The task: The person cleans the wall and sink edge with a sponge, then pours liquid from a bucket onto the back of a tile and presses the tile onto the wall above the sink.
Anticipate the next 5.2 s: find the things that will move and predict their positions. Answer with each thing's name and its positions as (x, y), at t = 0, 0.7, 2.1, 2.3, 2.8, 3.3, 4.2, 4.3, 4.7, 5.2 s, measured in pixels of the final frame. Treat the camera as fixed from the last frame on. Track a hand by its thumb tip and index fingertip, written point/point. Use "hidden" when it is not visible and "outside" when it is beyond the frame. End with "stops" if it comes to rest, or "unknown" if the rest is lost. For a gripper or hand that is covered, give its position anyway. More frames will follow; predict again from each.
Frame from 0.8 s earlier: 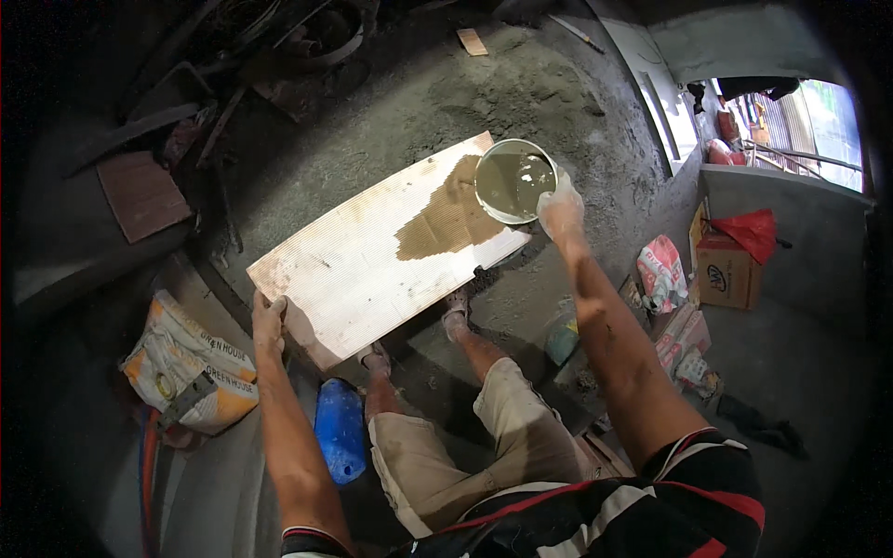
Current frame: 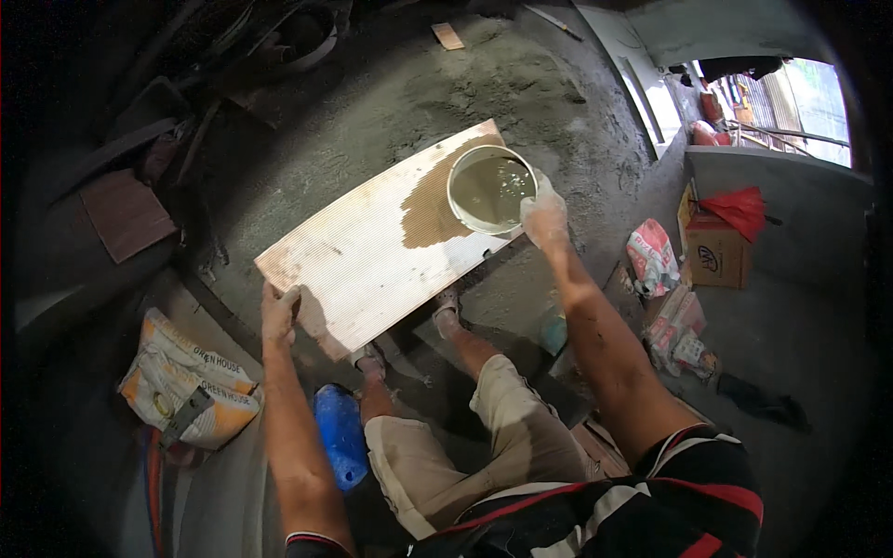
large rectangular ribbed tile: (391, 234) (398, 233) (406, 233) (405, 233) (406, 239) (409, 239) (406, 234) (407, 233) stops
small white bucket: (493, 190) (477, 194) (480, 206) (449, 215) (383, 223) (337, 234) (430, 263) (451, 257) (521, 232) (514, 238)
left hand: (294, 290)/(281, 275) (314, 280)/(305, 263) (317, 300)/(309, 291) (312, 303)/(306, 292) (316, 301)/(315, 289) (316, 300)/(317, 289) (316, 298)/(323, 287) (317, 298)/(324, 287) (330, 304)/(337, 296) (330, 307)/(337, 300)
right hand: (528, 197)/(534, 168) (513, 201)/(522, 178) (512, 206)/(518, 179) (484, 214)/(489, 182) (418, 210)/(419, 181) (369, 223)/(370, 193) (460, 257)/(461, 223) (482, 251)/(483, 221) (549, 228)/(552, 218) (545, 235)/(548, 215)

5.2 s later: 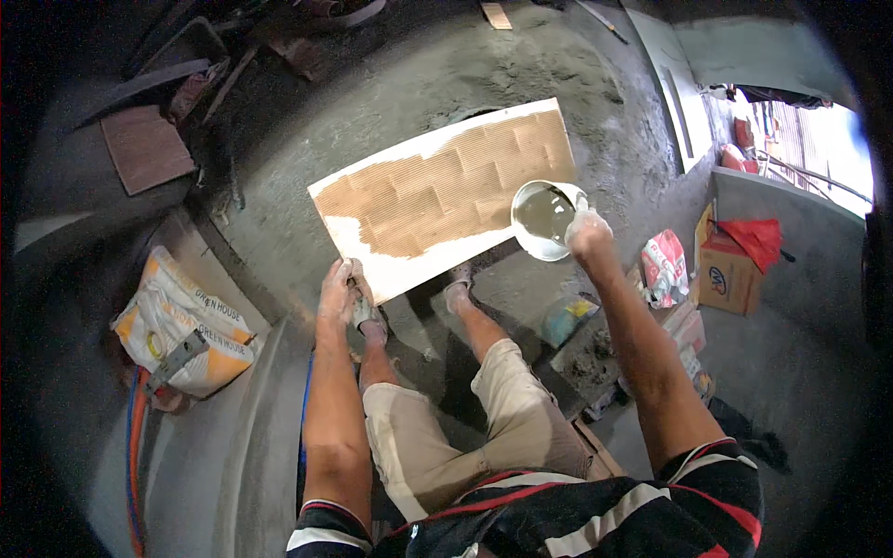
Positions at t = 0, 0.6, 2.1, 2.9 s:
large rectangular ribbed tile: (444, 193) (439, 202) (445, 193) (389, 224)
small white bucket: (547, 219) (447, 264) (573, 205) (568, 183)
left hand: (348, 262)/(356, 256) (352, 277)/(363, 272) (346, 235)/(358, 240) (262, 288)/(272, 289)
right hand: (578, 221)/(584, 202) (471, 247)/(474, 232) (602, 219)/(602, 213) (591, 201)/(583, 197)

